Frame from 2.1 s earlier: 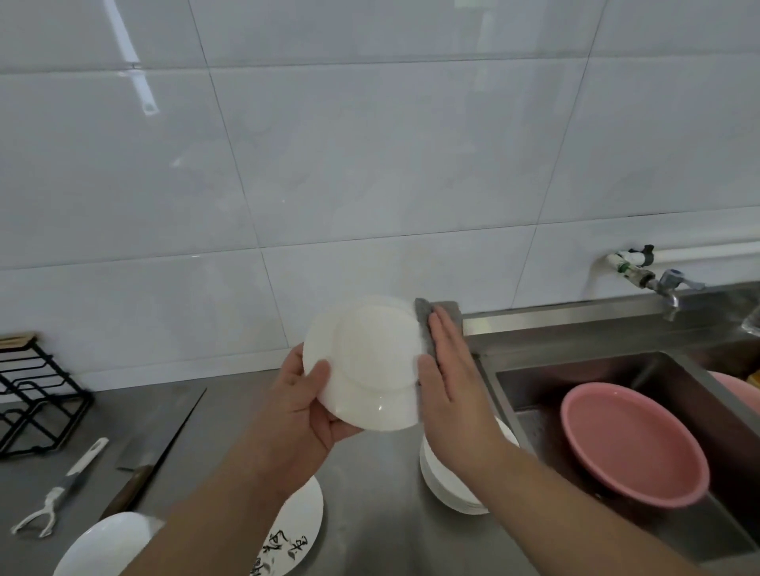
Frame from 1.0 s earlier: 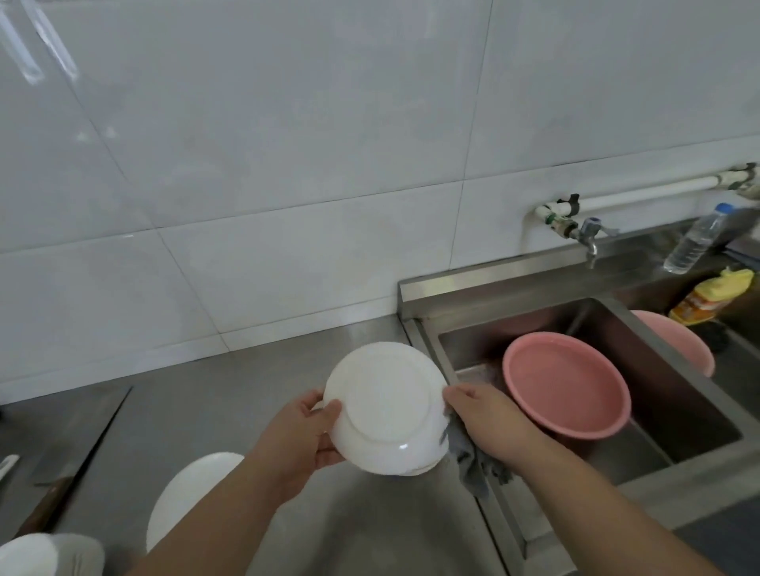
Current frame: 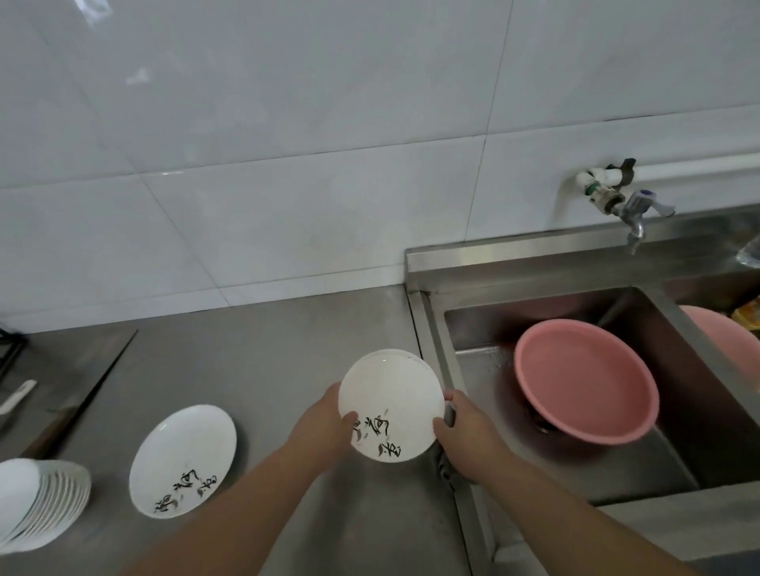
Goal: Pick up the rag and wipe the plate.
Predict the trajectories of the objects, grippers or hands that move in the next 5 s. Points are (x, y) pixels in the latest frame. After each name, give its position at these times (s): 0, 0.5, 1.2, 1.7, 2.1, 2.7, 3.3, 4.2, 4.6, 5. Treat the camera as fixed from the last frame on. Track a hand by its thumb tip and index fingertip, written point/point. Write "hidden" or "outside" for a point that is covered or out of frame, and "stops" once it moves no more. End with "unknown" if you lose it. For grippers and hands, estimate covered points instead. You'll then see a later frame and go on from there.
gray rag: (446, 457) (449, 449) (378, 431) (257, 504) (230, 513) (268, 526) (340, 545) (313, 483) (271, 526) (291, 502)
white plate with black calligraphy: (183, 461) (183, 461) (183, 461) (183, 461) (185, 457) (216, 485) (280, 517) stops
left hand: (351, 413)/(346, 386) (355, 403)/(342, 389) (268, 435)/(256, 417) (147, 498)/(133, 472) (146, 485)/(137, 465) (167, 496)/(147, 517) (238, 542)/(220, 565) (243, 560)/(239, 496) stops
right hand: (436, 419)/(436, 396) (434, 405)/(433, 381) (351, 421)/(369, 383) (224, 472)/(249, 442) (218, 469)/(233, 472) (267, 476)/(273, 481) (328, 501)/(334, 493) (280, 559)/(305, 493) outside/(247, 536) outside/(277, 499)

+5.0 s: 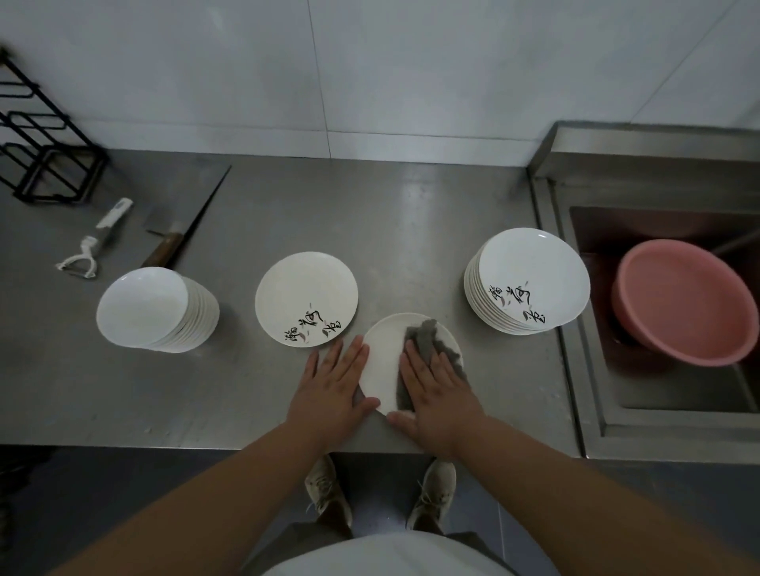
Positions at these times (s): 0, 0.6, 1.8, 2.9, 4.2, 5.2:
gray rag: (427, 356) (453, 373) (448, 359) (450, 359) (455, 348) (458, 388)
white plate with black calligraphy: (410, 366) (411, 364) (405, 366) (407, 366) (410, 351) (410, 347)
left hand: (376, 397)/(364, 344) (393, 410)/(361, 373) (389, 417)/(382, 394) (393, 417)/(392, 396) (393, 392)/(384, 368) (407, 400)/(390, 369)
right hand: (391, 411)/(404, 352) (415, 413)/(436, 369) (440, 391)/(441, 356) (435, 390)/(441, 355) (446, 375)/(446, 344) (466, 380)/(456, 381)

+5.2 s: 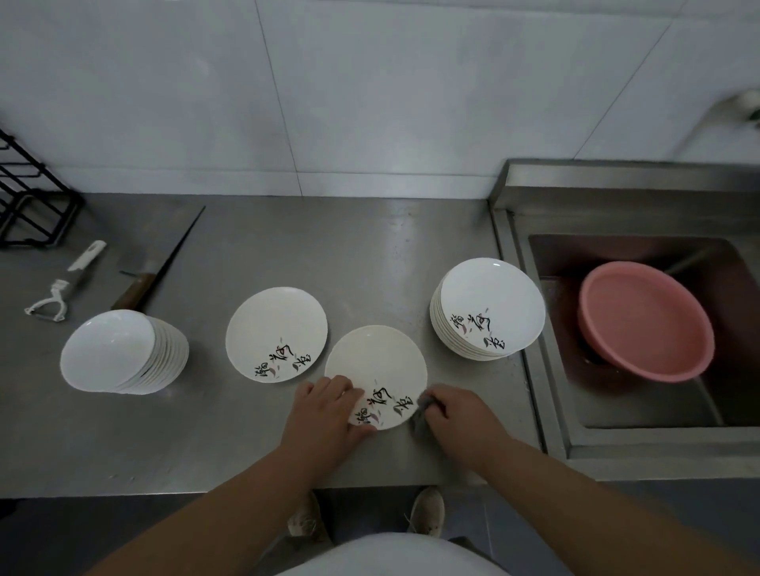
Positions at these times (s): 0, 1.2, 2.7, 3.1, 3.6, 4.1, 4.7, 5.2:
gray rag: (423, 416) (463, 258) (369, 166) (414, 165) (465, 162) (455, 171) (485, 114) (496, 88)
white plate with black calligraphy: (376, 376) (378, 246) (381, 153) (372, 162) (360, 147) (354, 134) (377, 147) (378, 129)
left hand: (374, 430)/(359, 399) (319, 245)/(307, 230) (317, 173)/(315, 112) (307, 167)/(303, 107) (282, 152)/(284, 92) (279, 145)/(278, 84) (318, 113)/(319, 66) (307, 120)/(305, 59)
right hand: (430, 407)/(422, 408) (443, 260)/(444, 232) (314, 303)/(341, 151) (365, 276)/(394, 153) (448, 218)/(456, 123) (439, 226)/(470, 116) (491, 151)/(485, 55) (471, 108)/(521, 18)

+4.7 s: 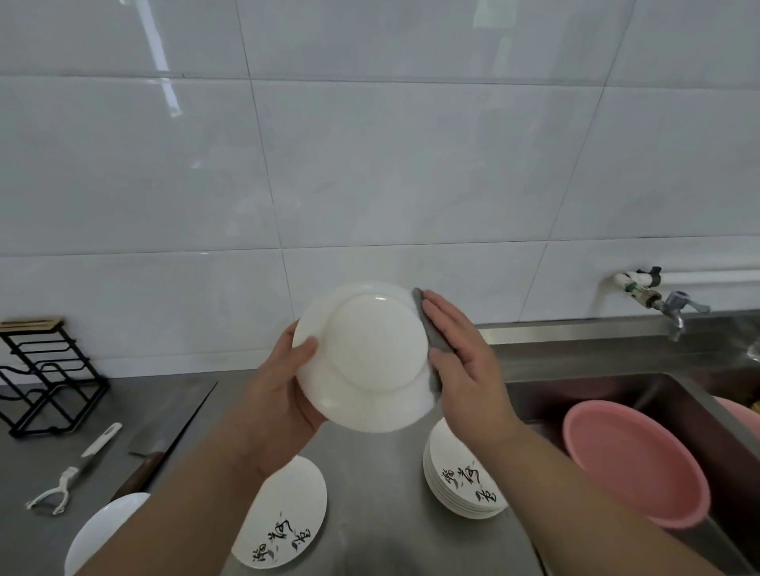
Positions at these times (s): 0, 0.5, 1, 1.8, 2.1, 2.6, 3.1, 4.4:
gray rag: (429, 333) (431, 323) (413, 336) (433, 354) (427, 363) (413, 402) (408, 407) (461, 399)
white plate with black calligraphy: (367, 356) (367, 347) (374, 381) (373, 353) (366, 369) (371, 360) (363, 372) (419, 367)
left hand: (334, 346)/(332, 314) (327, 348)/(324, 311) (346, 352)/(340, 324) (348, 366)/(342, 325) (331, 358)/(332, 325) (338, 359)/(334, 324) (330, 375)/(320, 333) (383, 369)/(381, 345)
right hand: (436, 353)/(423, 303) (418, 336)/(438, 287) (418, 332)/(413, 299) (421, 356)/(432, 314) (405, 385)/(432, 329) (389, 416)/(437, 353) (382, 430)/(428, 361) (422, 432)/(451, 378)

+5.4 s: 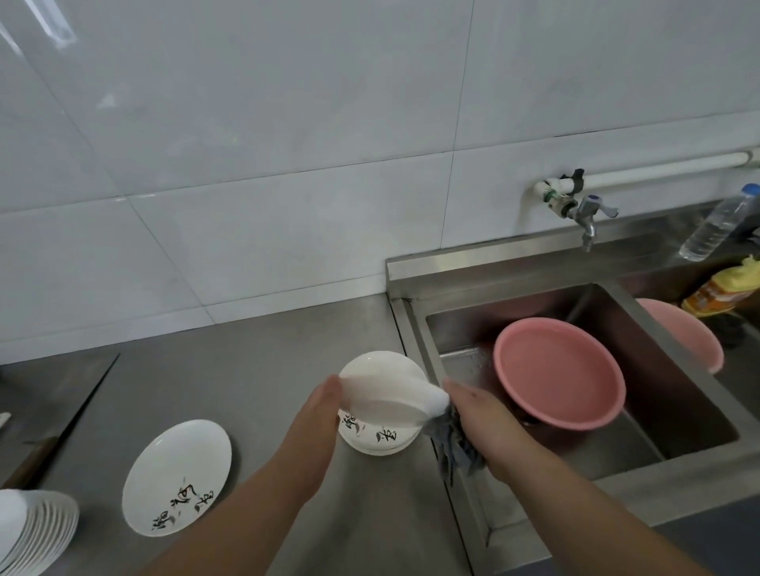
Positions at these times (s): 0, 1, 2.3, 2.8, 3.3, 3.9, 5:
gray rag: (454, 442) (437, 416) (249, 515) (247, 531) (317, 542) (274, 486) (288, 517)
white plate with black calligraphy: (177, 477) (177, 477) (177, 477) (200, 495) (261, 515) (264, 513) (272, 514)
left hand: (334, 378)/(354, 383) (348, 403)/(333, 382) (140, 511)/(119, 484) (155, 515)/(156, 497) (219, 534)/(210, 524) (227, 548)/(217, 490) (231, 558)/(226, 500)
right hand: (443, 381)/(436, 410) (421, 393)/(426, 369) (217, 497)/(239, 464) (243, 492)/(252, 470) (306, 506)/(309, 482) (249, 550)/(260, 495) outside/(269, 534)

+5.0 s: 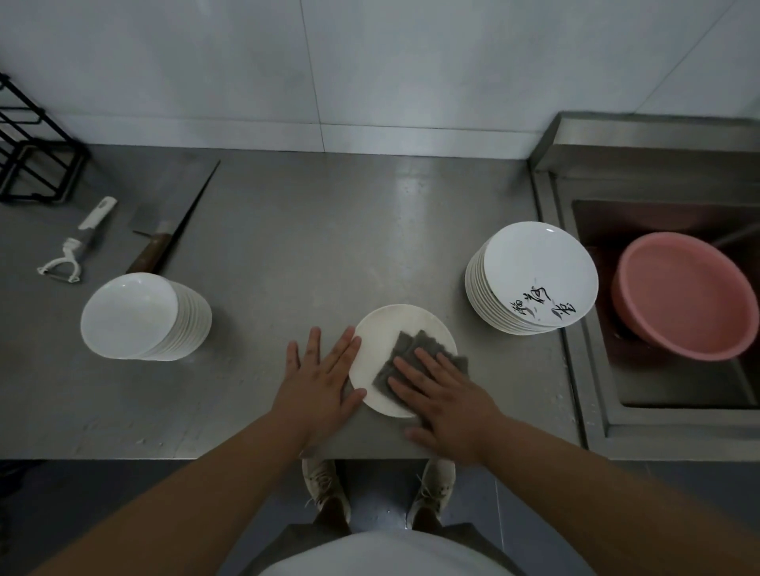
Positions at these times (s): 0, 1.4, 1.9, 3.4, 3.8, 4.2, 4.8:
gray rag: (416, 366) (435, 366) (431, 351) (438, 339) (436, 343) (428, 358) (444, 396)
white plate with black calligraphy: (403, 360) (392, 348) stops
left hand: (364, 387)/(354, 337) (391, 398)/(367, 385) (389, 405)/(382, 390) (365, 397)/(360, 363) (373, 405)/(373, 381) (392, 401)/(377, 370) (385, 375)/(360, 341)
right hand: (402, 428)/(394, 376) (404, 396)/(417, 358) (410, 390)/(418, 349) (428, 381)/(431, 344) (432, 384)/(428, 345) (430, 401)/(421, 368) (450, 371)/(444, 370)

